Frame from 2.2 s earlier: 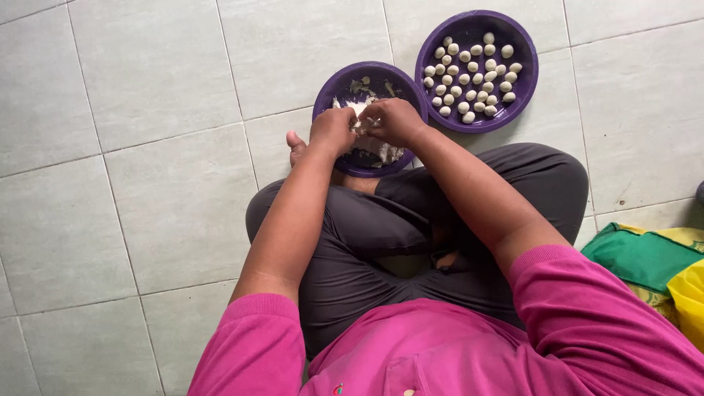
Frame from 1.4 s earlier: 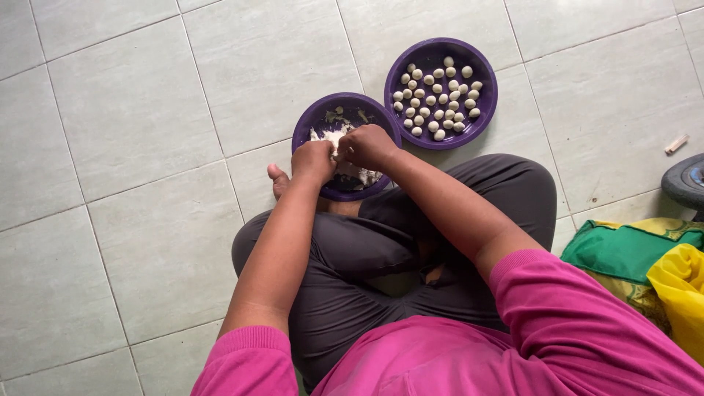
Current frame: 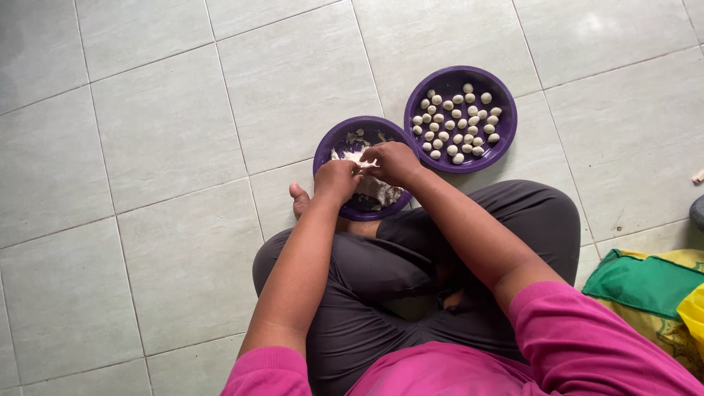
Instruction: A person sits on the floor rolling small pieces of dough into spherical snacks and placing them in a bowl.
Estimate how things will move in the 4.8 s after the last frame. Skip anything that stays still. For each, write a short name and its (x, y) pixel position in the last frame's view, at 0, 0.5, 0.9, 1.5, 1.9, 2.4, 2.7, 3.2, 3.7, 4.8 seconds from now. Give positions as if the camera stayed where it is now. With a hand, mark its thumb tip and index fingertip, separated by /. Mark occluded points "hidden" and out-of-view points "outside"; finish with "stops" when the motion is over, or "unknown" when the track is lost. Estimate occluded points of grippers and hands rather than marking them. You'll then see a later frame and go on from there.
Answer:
right hand: (366, 169)/(364, 164) (362, 171)/(365, 171) (363, 172)/(365, 173) (368, 179)/(370, 177) (373, 180)/(373, 181) (367, 178)/(368, 173) (371, 182)/(367, 172) (369, 179)/(371, 174) (371, 179)/(371, 175) (374, 176)/(369, 172)

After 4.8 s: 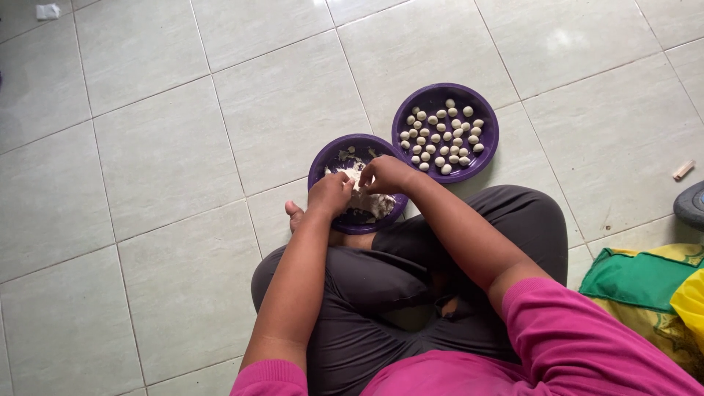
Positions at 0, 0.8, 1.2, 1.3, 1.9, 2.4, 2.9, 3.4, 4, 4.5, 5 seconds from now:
small dough ball: (350, 183) (351, 196) (357, 198) (353, 196) (385, 211) (377, 208) (380, 210) (383, 211) (380, 211) (390, 205) (377, 211)
large lump of dough: (360, 190) (380, 231) stops
left hand: (353, 180)/(349, 185) (320, 157)/(356, 150) (343, 161)/(353, 149) (335, 161)/(345, 148) (350, 177)/(366, 154) (349, 170)/(363, 150) (339, 177)/(363, 158) (343, 179)/(361, 155) (338, 177)/(353, 151) (352, 179)/(365, 158) (334, 174)/(349, 152)
right hand: (365, 192)/(360, 187) (355, 198)/(353, 188) (362, 195)/(361, 190) (374, 181)/(365, 173) (394, 203)/(387, 144) (383, 212)/(376, 158) (379, 225)/(377, 166) (400, 182)/(395, 143) (398, 182)/(393, 149) (412, 160)/(406, 135) (396, 186)/(394, 147)

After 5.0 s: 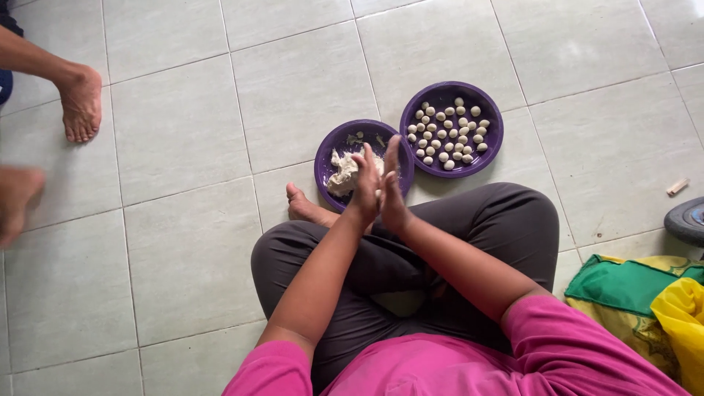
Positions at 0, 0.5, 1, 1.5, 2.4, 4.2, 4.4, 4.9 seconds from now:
small dough ball: (378, 195) (369, 199) (370, 198) (378, 196) (391, 193) (382, 190) (386, 185) (394, 187)
left hand: (341, 155)/(357, 137) (335, 159)/(369, 139) (342, 156)/(358, 143) (355, 162)/(378, 143) (388, 181)/(385, 159) (362, 159)/(367, 141) (350, 157)/(365, 132) (369, 164)/(383, 139)
right hand: (399, 170)/(401, 135) (386, 170)/(382, 147) (411, 154)/(408, 129) (396, 171)/(404, 136) (420, 152)/(418, 128) (413, 149)/(411, 122) (407, 151)/(405, 126) (421, 144)/(415, 122)

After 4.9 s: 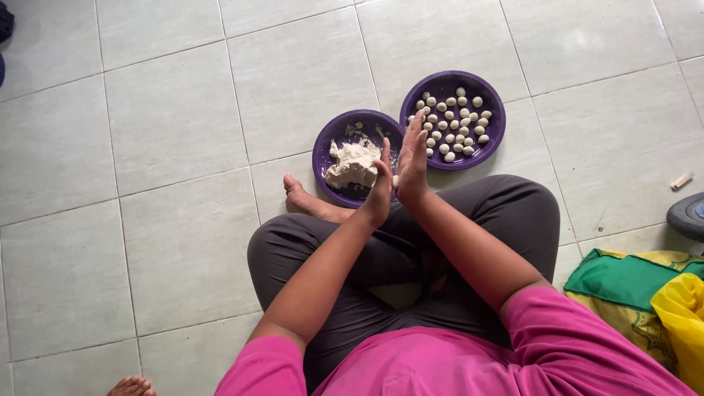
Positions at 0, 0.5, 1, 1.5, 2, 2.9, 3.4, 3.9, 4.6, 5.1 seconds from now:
small dough ball: (396, 180) (403, 178) (384, 187) (389, 191) (385, 193) (388, 196) (380, 200) (395, 196) (382, 193) (383, 195)
left hand: (370, 158)/(384, 131) (384, 163)/(396, 135) (363, 147)/(377, 130) (349, 158)/(376, 140) (356, 161)/(373, 140) (366, 167)/(386, 146) (360, 162)/(381, 142) (364, 167)/(380, 144) (348, 161)/(368, 131) (346, 175)/(371, 131)
right hand: (424, 136)/(417, 113) (439, 128)/(432, 108) (407, 149)/(402, 124) (401, 178)/(413, 123) (389, 180)/(400, 127) (398, 173)/(405, 124) (388, 189)/(397, 133) (424, 157)/(421, 121) (401, 170)/(400, 133) (407, 164)/(401, 134)

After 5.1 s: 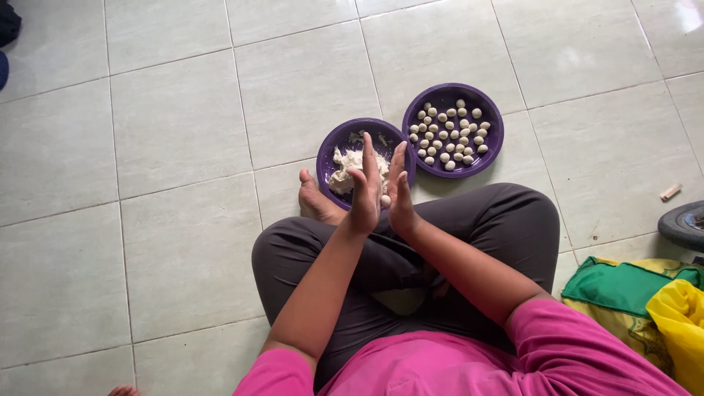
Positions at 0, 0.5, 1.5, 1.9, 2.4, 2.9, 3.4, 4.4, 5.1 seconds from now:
small dough ball: (385, 200) (395, 200) (401, 193) (399, 185) (433, 165) (467, 145) (501, 125) (469, 120) hidden
left hand: (352, 179)/(375, 138) (361, 180)/(382, 140) (366, 162)/(392, 148) (379, 159)/(402, 151) (375, 156)/(371, 150) (374, 153)/(372, 138) (434, 130)/(441, 127) (450, 131)/(459, 134) (377, 137)/(386, 136)
right hand: (409, 171)/(403, 142) (427, 159)/(419, 130) (421, 155)/(430, 119) (418, 147)/(432, 119) (387, 154)/(388, 143) (391, 152)/(391, 144) (489, 101)/(481, 106) (470, 115)/(476, 122) (421, 140)/(421, 129)

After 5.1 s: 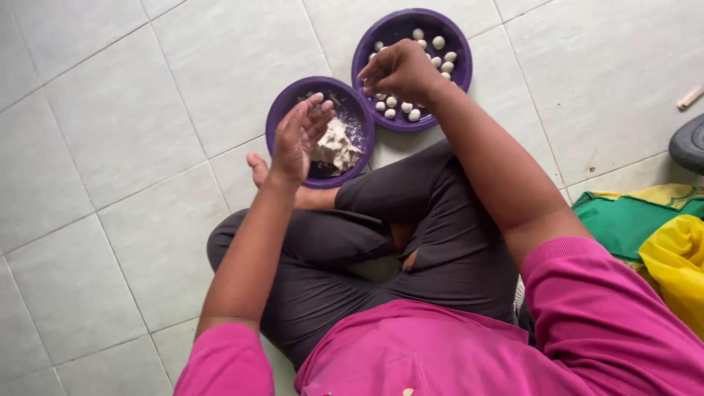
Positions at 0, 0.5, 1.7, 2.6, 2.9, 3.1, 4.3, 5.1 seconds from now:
large lump of dough: (333, 144) (314, 144) stops
left hand: (304, 106)/(321, 97) (314, 162)/(304, 131) (302, 147)/(304, 139) (313, 147)/(311, 135) (310, 145)/(308, 136) (309, 145)/(305, 138) (295, 135)/(291, 139) (287, 129)/(286, 133)
right hand: (362, 94)/(359, 79) (313, 157)/(304, 125) (323, 140)/(316, 131) (316, 143)/(313, 135) (319, 138)/(318, 131) (321, 136)/(319, 130) (324, 125)/(331, 124) (329, 117)/(335, 117)

